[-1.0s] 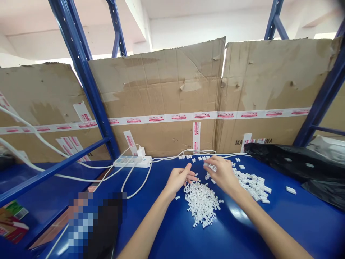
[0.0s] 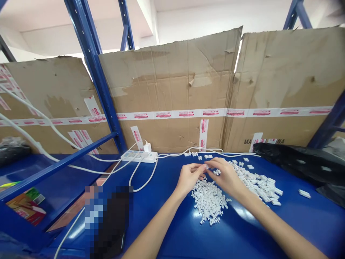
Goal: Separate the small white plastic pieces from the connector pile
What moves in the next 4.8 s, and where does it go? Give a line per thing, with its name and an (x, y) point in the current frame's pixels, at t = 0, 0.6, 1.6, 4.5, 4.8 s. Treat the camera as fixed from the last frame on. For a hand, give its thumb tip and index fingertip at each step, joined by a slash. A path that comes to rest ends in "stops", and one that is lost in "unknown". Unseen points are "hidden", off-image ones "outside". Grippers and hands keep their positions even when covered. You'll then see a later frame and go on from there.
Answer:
handful of white plastic connectors: (198, 155) (198, 155) (198, 155) (186, 156) (186, 150)
right hand: (208, 167)/(204, 165) (205, 169)/(199, 166) (207, 171)/(204, 175) (183, 157)/(186, 155) (182, 151)/(185, 154)

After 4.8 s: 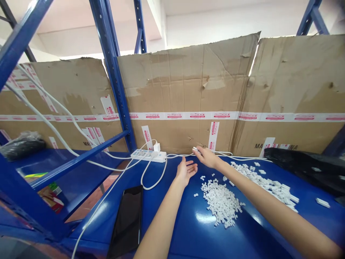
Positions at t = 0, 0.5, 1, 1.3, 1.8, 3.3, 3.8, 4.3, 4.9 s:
handful of white plastic connectors: (197, 151) (185, 154) (191, 161) (195, 165) (203, 172) (213, 176) (213, 176) (211, 176) (206, 175)
white plastic connector: (195, 149) (183, 150) (186, 156) (196, 148) (216, 162) (221, 163) (220, 164) (220, 166) (220, 170)
left hand: (185, 156)/(193, 160) (183, 155)/(192, 154) (188, 157)/(191, 155) (195, 157)/(198, 157) (204, 159)/(207, 166) (220, 161)/(220, 169) (220, 162)/(220, 170) (221, 163)/(221, 173) (216, 161)/(214, 171)
right hand: (193, 152)/(195, 155) (182, 153)/(185, 154) (185, 159)/(190, 160) (195, 150)/(194, 150) (216, 165)/(209, 158) (223, 165)/(220, 157) (222, 166)/(218, 157) (223, 167)/(214, 162) (220, 169)/(216, 172)

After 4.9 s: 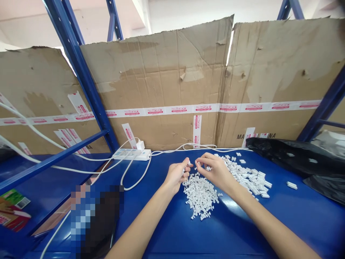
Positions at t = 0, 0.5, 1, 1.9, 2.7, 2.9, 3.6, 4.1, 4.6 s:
white plastic connector: (197, 165) (204, 156) hidden hidden hidden hidden hidden hidden hidden
white plastic connector: hidden hidden (190, 166) (194, 162) (195, 165) (195, 164) (219, 159) hidden hidden
left hand: (193, 156)/(192, 166) (192, 158)/(195, 168) (193, 159)/(195, 161) (194, 157)/(195, 169) (198, 160)/(195, 170) (197, 158)/(195, 168) (189, 153)/(196, 164) (186, 153)/(192, 161) (190, 153)/(193, 166)
right hand: (197, 164)/(194, 167) (202, 159)/(202, 160) (193, 166)/(192, 170) (197, 165)/(193, 159) (196, 165)/(194, 170) (197, 164)/(194, 168) (212, 156)/(213, 159) (189, 175)/(184, 172) (192, 171)/(190, 170)

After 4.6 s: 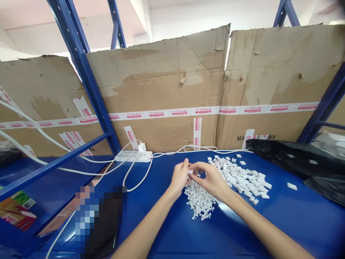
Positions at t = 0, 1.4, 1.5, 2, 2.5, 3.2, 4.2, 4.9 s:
handful of white plastic connectors: (189, 175) hidden hidden hidden hidden (191, 183) stops
left hand: (190, 155)/(194, 167) (197, 166)/(194, 170) (198, 168)/(194, 171) (198, 167)/(192, 172) (197, 161)/(194, 173) (185, 155)/(196, 173) (193, 158)/(202, 177) (179, 152)/(183, 168)
right hand: (192, 173)/(191, 171) (196, 171)/(191, 169) (197, 171)/(191, 170) (197, 169)/(195, 175) (193, 170)/(193, 171) (191, 172)/(189, 172) (196, 169)/(192, 172) (198, 170)/(198, 170)

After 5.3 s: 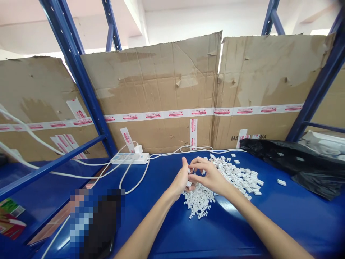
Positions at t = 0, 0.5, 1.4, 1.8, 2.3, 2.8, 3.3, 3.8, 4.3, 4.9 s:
handful of white plastic connectors: (189, 183) (187, 179) (189, 182) (188, 182) (185, 181) (185, 179) (184, 177) (187, 178) (185, 179) (181, 180)
white plastic connector: hidden hidden hidden hidden hidden hidden hidden (191, 168) (194, 166) (196, 174)
left hand: (186, 156)/(193, 173) (181, 155)/(195, 167) (194, 160)/(201, 173) (193, 159)/(195, 171) (194, 160)/(195, 175) (189, 158)/(191, 170) (180, 155)/(194, 167) (186, 156)/(193, 170) (196, 163)/(195, 172) (199, 175)/(196, 182)
right hand: (189, 173)/(187, 171) (192, 168)/(191, 167) (195, 164)/(193, 165) (194, 167)/(190, 159) (195, 166)/(192, 172) (194, 174)/(194, 175) (202, 160)/(202, 155) (192, 172)/(188, 170) (194, 167)/(190, 158) (197, 176)/(193, 172)

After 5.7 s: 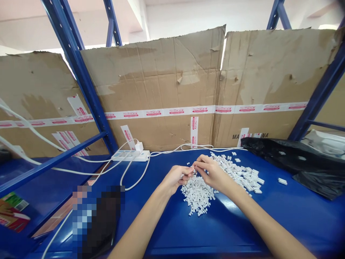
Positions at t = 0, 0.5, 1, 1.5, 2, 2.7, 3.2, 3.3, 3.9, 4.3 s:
white plastic connector: hidden hidden hidden hidden (192, 162) (193, 164) (195, 165) (200, 160) hidden hidden
left hand: (197, 170)/(194, 174) (191, 160)/(190, 165) (177, 151)/(190, 159) (172, 151)/(189, 154) (193, 158)/(193, 170) (195, 159)/(193, 170) (195, 159)/(196, 172) (195, 159)/(197, 173) (198, 171)/(199, 166) (195, 169)/(201, 171)
right hand: (197, 166)/(192, 171) (192, 176)/(191, 170) (196, 164)/(192, 160) (189, 172)/(181, 167) (195, 165)/(187, 157) (194, 164)/(191, 167) (195, 167)/(192, 163) (201, 161)/(199, 160) (204, 175)/(198, 174) (193, 207)/(198, 172)

